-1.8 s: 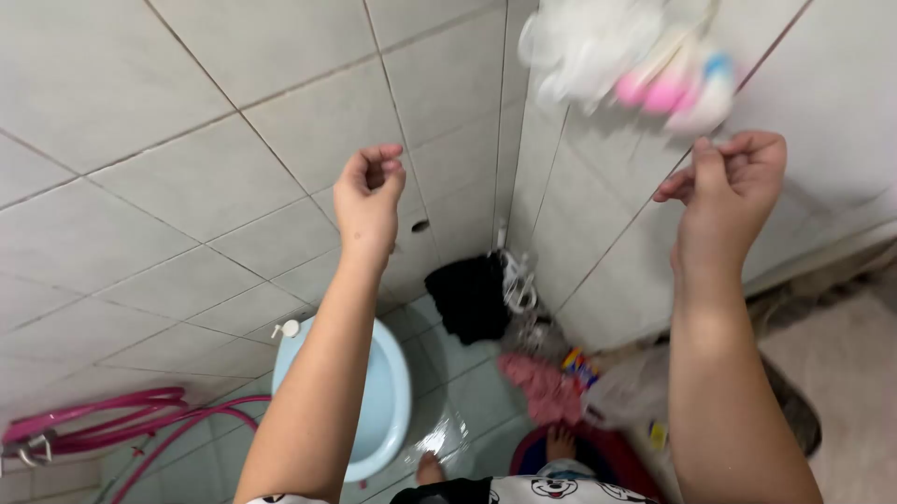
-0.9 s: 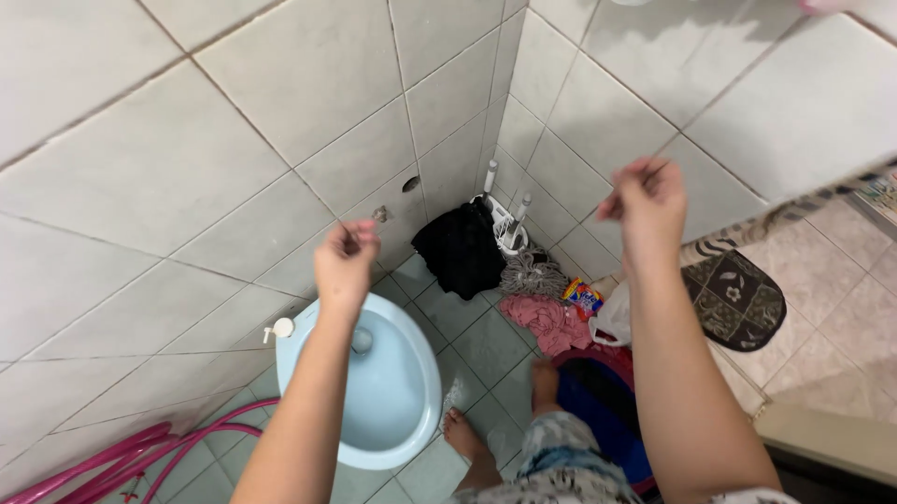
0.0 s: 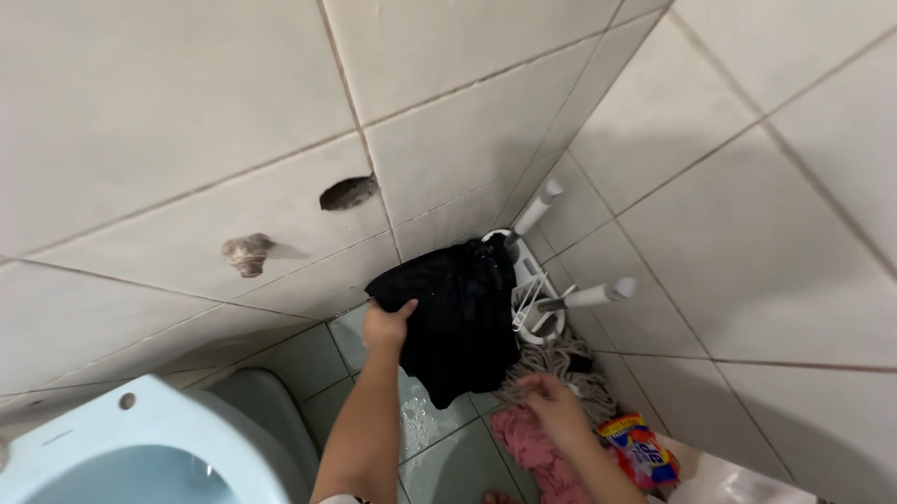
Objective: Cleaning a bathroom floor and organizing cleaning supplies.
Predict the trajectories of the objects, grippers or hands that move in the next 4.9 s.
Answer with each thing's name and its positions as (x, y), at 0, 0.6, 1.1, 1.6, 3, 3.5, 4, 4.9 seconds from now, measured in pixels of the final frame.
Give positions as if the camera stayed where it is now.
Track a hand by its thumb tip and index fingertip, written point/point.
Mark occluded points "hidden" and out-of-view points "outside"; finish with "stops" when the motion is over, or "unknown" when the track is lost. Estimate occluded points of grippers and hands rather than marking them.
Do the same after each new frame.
black garment with white stripes: (455, 319) (505, 340) (507, 382) (572, 451) outside outside outside outside
left hand: (413, 304)/(376, 301) (547, 410)/(547, 385) (516, 487)/(537, 458) outside/(456, 495) outside outside outside (410, 388)/(406, 366)
right hand: (528, 392)/(520, 383) (547, 403)/(579, 349) (543, 478)/(545, 430) outside/(710, 452) outside outside outside (463, 406)/(469, 399)

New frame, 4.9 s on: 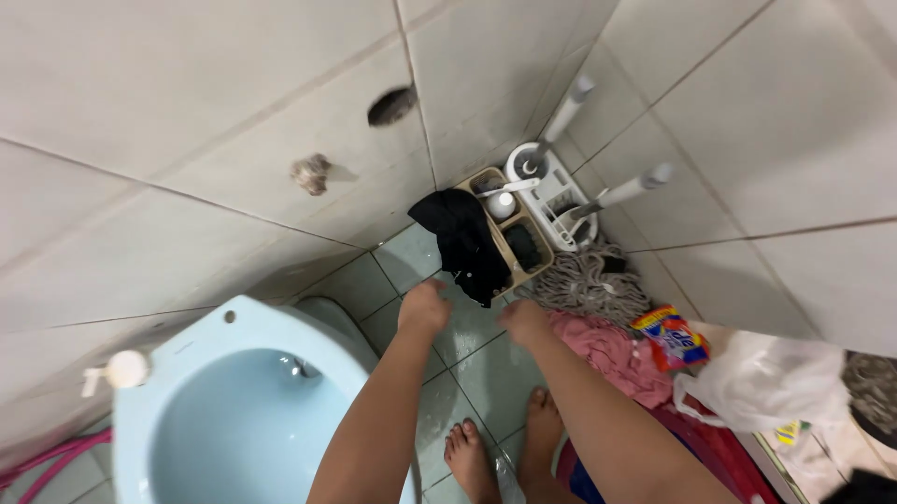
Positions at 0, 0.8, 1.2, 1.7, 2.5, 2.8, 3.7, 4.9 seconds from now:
black garment with white print: (462, 242) (469, 251) (498, 342) (603, 412) outside outside outside outside
left hand: (447, 304)/(441, 285) (422, 228)/(414, 243) (404, 286)/(382, 283) outside outside outside (775, 468)/(752, 448) (475, 331)/(476, 321)
right hand: (498, 318)/(503, 312) (512, 253)/(514, 266) (625, 361)/(613, 358) (678, 479)/(654, 474) outside outside outside/(807, 479) (597, 378)/(594, 354)

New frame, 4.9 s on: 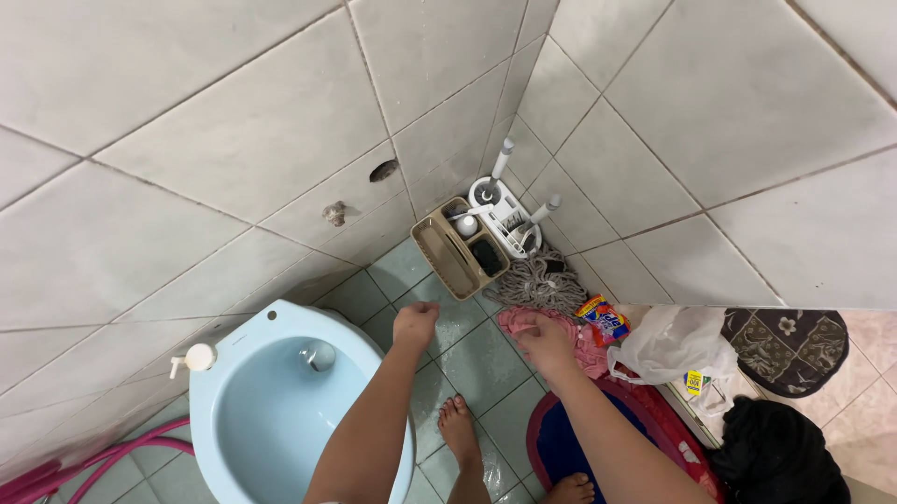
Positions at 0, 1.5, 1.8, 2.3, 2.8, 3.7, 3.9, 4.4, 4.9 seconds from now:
white toilet brush holder set: (505, 217) (503, 217) (505, 221) (498, 215) (504, 220) (496, 222) (496, 223) (333, 368) outside
small white scrub brush: (469, 213) (469, 204) (479, 207) (456, 187) (434, 198) (415, 206) (417, 203) (246, 375) outside
left hand: (435, 313)/(437, 307) (465, 225)/(468, 215) (472, 220)/(473, 211) (463, 192)/(452, 189) (442, 196)/(438, 198) (413, 206)/(411, 204) (413, 201)/(412, 198) (251, 366)/(251, 361) outside
right hand: (516, 335)/(516, 322) (543, 247)/(541, 245) (541, 256)/(539, 259) (542, 246)/(540, 248) (558, 244)/(556, 243) (532, 246)/(530, 251) (532, 249)/(530, 252) (412, 346)/(414, 346) (284, 421)/(285, 409)

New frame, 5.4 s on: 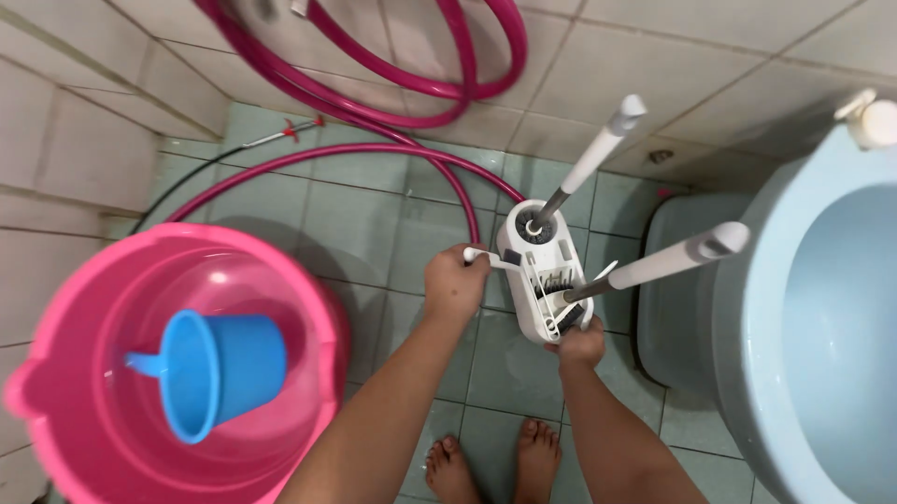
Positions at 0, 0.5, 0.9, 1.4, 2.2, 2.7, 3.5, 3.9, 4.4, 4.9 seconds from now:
white toilet brush holder set: (545, 272) (537, 272) (535, 288) stops
small white scrub brush: (492, 259) (537, 255) (574, 287) hidden hidden hidden hidden hidden (607, 323) (607, 323)
pink hose: (413, 150) (413, 150) (413, 150) (413, 150) (413, 150) (413, 150) (413, 150) (413, 150) (413, 150) (545, 284)
metal faucet handle: outside outside outside outside outside (349, 22) (290, 23) stops
left hand: (482, 259)/(482, 250) (540, 253)/(534, 250) (589, 264)/(562, 284) (419, 182)/(405, 206) (281, 93)/(298, 84) (312, 107)/(330, 101) (431, 290)/(436, 278) (554, 401)/(566, 381) (587, 391)/(589, 391) (573, 359)/(584, 357)
right hand: (577, 325)/(584, 312) (565, 322)/(561, 315) (566, 355)/(559, 355) (477, 328)/(479, 344) (350, 15)/outside (372, 41)/(389, 54) (483, 355)/(479, 357) (588, 436)/(577, 422) (632, 429)/(618, 415) (620, 419)/(607, 410)

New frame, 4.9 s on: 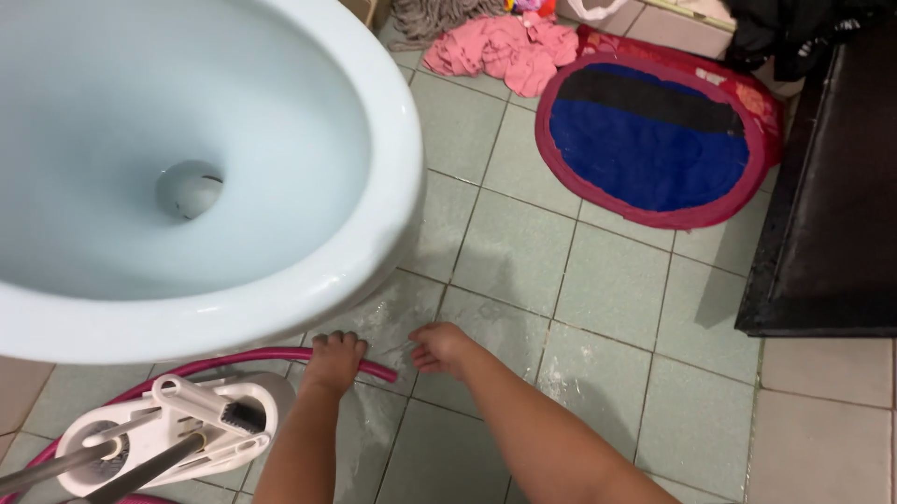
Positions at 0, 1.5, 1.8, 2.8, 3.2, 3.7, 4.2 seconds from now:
pink hose: (287, 354) outside outside outside hidden hidden hidden
right hand: (412, 333)/(410, 336) (411, 496)/outside outside outside unknown

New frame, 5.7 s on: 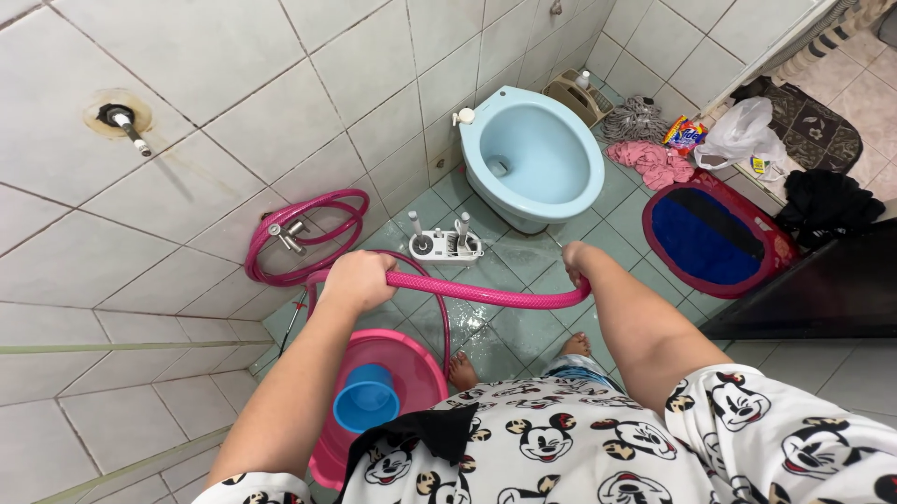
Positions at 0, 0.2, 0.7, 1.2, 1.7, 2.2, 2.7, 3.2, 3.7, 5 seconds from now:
pink hose: (479, 294) (472, 294) (517, 270) (613, 256) (685, 238) (697, 191) (666, 152) (648, 151) (656, 148) (513, 244)
Tide detergent packet: (685, 134) (685, 134) (685, 134) (685, 134) (685, 134) (685, 134) (685, 134) (685, 134) (693, 133) (627, 163)
left hand: (394, 281)/(394, 276) (385, 284)/(385, 277) (480, 267)/(477, 256) (628, 254)/(610, 256) (696, 232)/(672, 245) (699, 196)/(689, 205) (670, 154)/(665, 165) (650, 154)/(648, 163) (657, 149)/(655, 159) (592, 235)/(551, 250)
right hand: (573, 267)/(568, 272) (568, 271)/(560, 272) (556, 284)/(551, 290) (608, 245)/(598, 253) (694, 233)/(682, 234) (701, 193)/(696, 197) (684, 178)/(677, 184) (670, 161)/(674, 164) (693, 145)/(689, 144) (638, 159)/(621, 159)

